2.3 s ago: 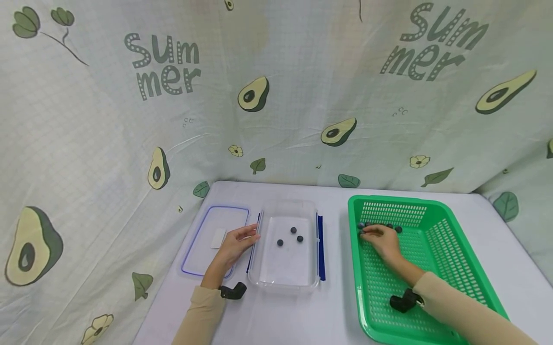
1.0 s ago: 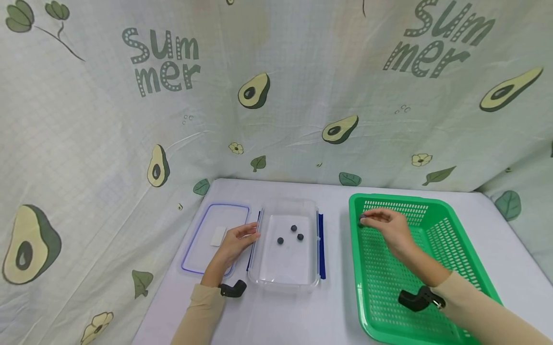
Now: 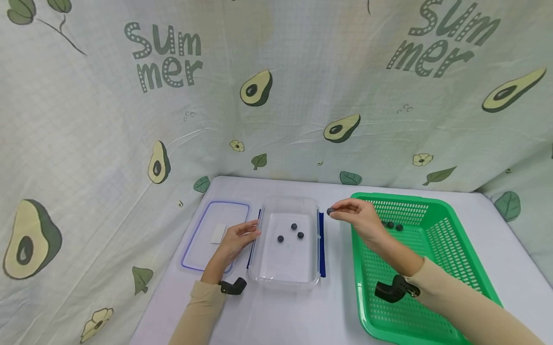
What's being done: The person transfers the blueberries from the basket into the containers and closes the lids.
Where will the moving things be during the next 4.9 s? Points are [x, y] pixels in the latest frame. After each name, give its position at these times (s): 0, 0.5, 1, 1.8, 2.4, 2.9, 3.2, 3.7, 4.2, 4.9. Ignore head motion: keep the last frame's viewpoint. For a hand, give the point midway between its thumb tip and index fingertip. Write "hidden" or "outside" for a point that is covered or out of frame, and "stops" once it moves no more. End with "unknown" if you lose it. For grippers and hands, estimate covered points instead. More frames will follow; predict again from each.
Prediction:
dark blueberry: [330, 211] [315, 211] [305, 213] [295, 219] [295, 240] stops
right hand: [334, 214] [319, 214] [309, 216] [299, 221] [298, 224] [299, 223] [306, 218] [327, 210] [348, 204] [384, 206]

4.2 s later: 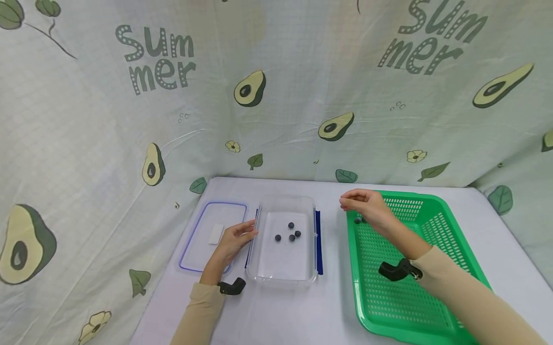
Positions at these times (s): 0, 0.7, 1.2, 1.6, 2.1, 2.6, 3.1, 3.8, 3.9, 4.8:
dark blueberry: [394, 223] [394, 223] [394, 223] [394, 223] [394, 223] [395, 223] [394, 223] [394, 222] [395, 222] [391, 211]
right hand: [343, 201] [379, 203] [396, 208] [400, 211] [405, 217] [403, 222] [401, 224] [402, 223] [403, 222] [396, 212]

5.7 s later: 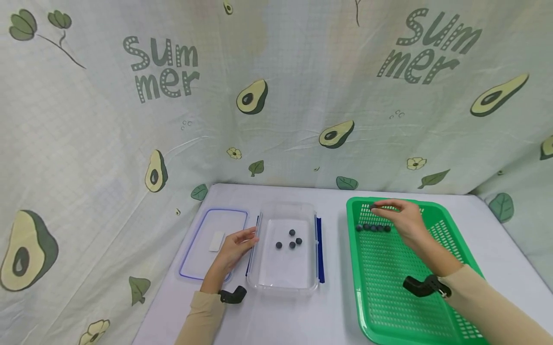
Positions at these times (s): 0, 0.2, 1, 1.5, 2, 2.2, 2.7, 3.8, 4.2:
dark blueberry: [373, 207] [367, 206] [346, 200] [328, 199] [314, 201] [309, 203] [300, 213] [297, 222] [295, 225]
right hand: [378, 209] [373, 207] [351, 202] [332, 200] [318, 203] [313, 205] [303, 215] [300, 225] [299, 227]

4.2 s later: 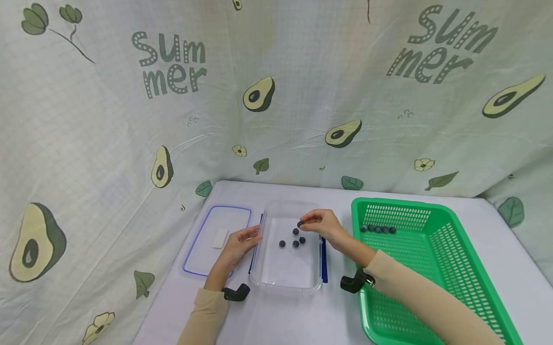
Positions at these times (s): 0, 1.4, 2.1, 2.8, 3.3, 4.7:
dark blueberry: [300, 224] [288, 229] stops
right hand: [303, 226] [319, 211] [359, 207] [396, 215] [404, 222] [402, 231]

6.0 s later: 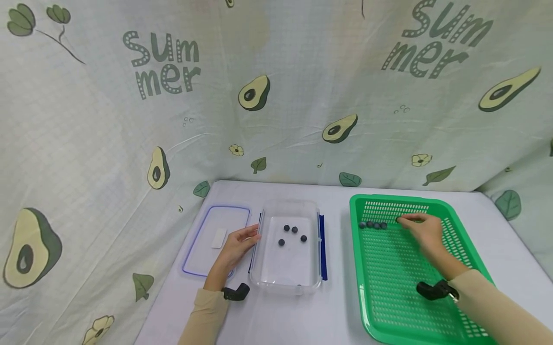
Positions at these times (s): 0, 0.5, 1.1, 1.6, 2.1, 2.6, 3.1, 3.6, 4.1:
dark blueberry: [398, 219] [395, 216] [377, 215] [356, 219] [334, 216] [322, 214] [310, 218] [303, 225] [298, 227]
right hand: [407, 220] [403, 216] [384, 217] [360, 220] [338, 218] [326, 216] [313, 220] [306, 227] [301, 230]

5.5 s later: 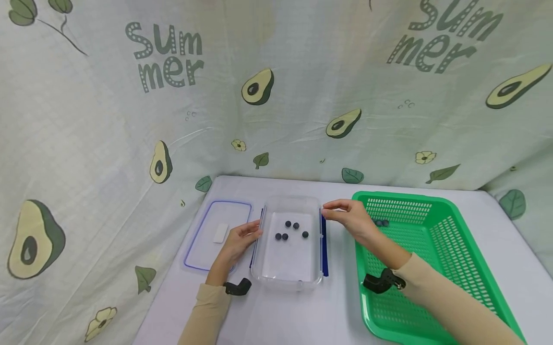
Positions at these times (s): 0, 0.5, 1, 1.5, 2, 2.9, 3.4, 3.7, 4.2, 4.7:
right hand: [325, 212] [351, 209] [372, 209] [389, 212] [395, 215] [394, 223] stops

